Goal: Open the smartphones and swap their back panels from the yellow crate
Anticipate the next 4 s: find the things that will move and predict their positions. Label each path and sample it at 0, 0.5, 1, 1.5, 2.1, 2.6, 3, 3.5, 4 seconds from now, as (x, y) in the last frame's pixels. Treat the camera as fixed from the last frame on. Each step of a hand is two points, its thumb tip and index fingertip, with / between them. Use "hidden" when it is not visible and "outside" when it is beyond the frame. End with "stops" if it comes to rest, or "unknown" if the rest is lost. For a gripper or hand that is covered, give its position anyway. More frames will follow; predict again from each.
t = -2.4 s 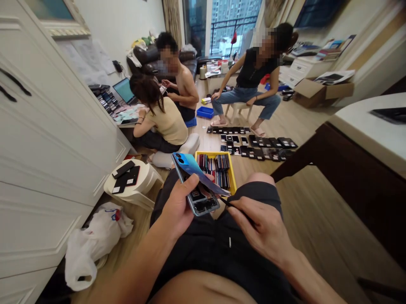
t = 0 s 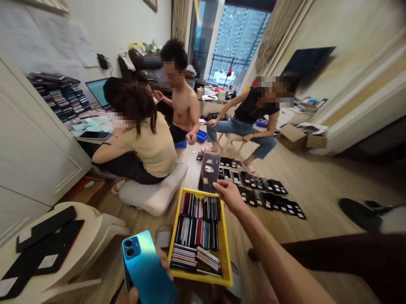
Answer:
blue smartphone with loose back panel: hidden outside (164, 297) (164, 302) (163, 290) (161, 285) (162, 293) stops
dark smartphone with stickers: (209, 172) outside outside outside outside outside outside outside outside
right hand: (211, 183)/(215, 189) outside outside outside outside outside outside outside outside

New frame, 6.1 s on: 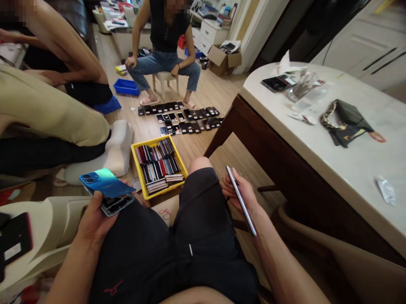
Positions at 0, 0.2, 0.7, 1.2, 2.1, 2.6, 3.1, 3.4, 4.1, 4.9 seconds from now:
dark smartphone with stickers: hidden (257, 196) (259, 195) (235, 203) (221, 202) stops

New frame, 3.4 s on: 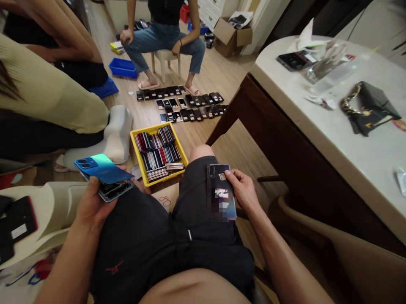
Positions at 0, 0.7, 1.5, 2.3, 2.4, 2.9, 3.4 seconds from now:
dark smartphone with stickers: (221, 193) (220, 192) (220, 192) (252, 183) (253, 185) (221, 192) (217, 195)
right hand: (225, 171)/(227, 181) (223, 174)/(223, 181) (224, 184)/(220, 178) (234, 178)/(227, 181) (234, 177)/(226, 182) (225, 177)/(224, 185) (222, 188)/(225, 195)

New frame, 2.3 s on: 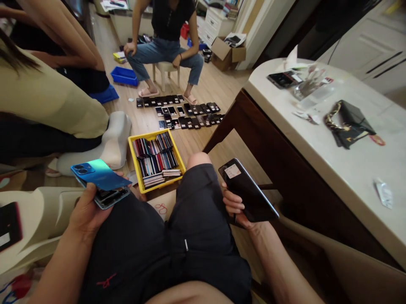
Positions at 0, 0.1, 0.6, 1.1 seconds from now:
dark smartphone with stickers: (247, 191) (248, 193) (218, 199) (213, 202)
right hand: (230, 185)/(223, 189) (230, 185)/(223, 190) (221, 185)/(220, 192) (218, 196)/(221, 203)

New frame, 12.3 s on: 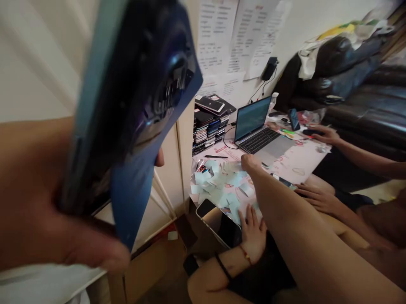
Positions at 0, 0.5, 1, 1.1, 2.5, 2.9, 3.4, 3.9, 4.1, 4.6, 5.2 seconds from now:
screwdriver with blue cap: hidden hidden (226, 209) outside hidden hidden hidden hidden hidden hidden hidden

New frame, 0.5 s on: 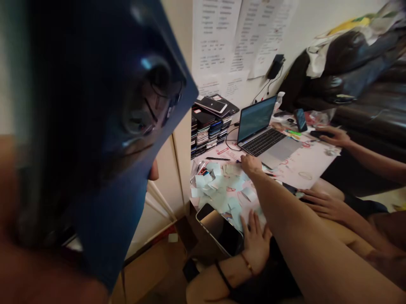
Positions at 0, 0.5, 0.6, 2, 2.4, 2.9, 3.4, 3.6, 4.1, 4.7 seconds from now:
screwdriver with blue cap: hidden (227, 221) outside hidden hidden hidden hidden hidden hidden hidden
right hand: (240, 160)/(242, 158) (215, 243)/(219, 211) outside unknown

